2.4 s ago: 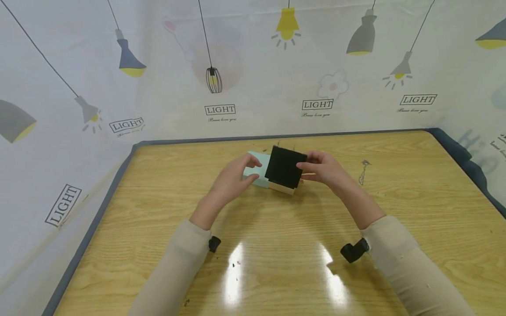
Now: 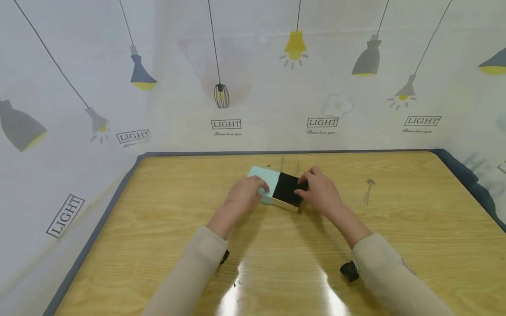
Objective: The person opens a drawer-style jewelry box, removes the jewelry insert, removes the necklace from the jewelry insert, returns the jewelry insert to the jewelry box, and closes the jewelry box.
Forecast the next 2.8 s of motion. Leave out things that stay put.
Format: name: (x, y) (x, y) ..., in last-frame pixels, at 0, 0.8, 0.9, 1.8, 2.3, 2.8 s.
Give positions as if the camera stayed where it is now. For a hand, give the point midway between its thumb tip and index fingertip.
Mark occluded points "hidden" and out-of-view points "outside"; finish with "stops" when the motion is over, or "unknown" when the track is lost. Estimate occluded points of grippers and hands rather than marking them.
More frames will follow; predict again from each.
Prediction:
black square jewelry insert: (289, 189) (287, 190) (286, 190) (287, 189) (280, 186) (279, 186)
tan jewelry box drawer: (288, 195) (288, 195) (288, 195) (285, 194) (280, 190) (280, 189)
right hand: (296, 186) (290, 193) (290, 194) (289, 189) (277, 185) (279, 182)

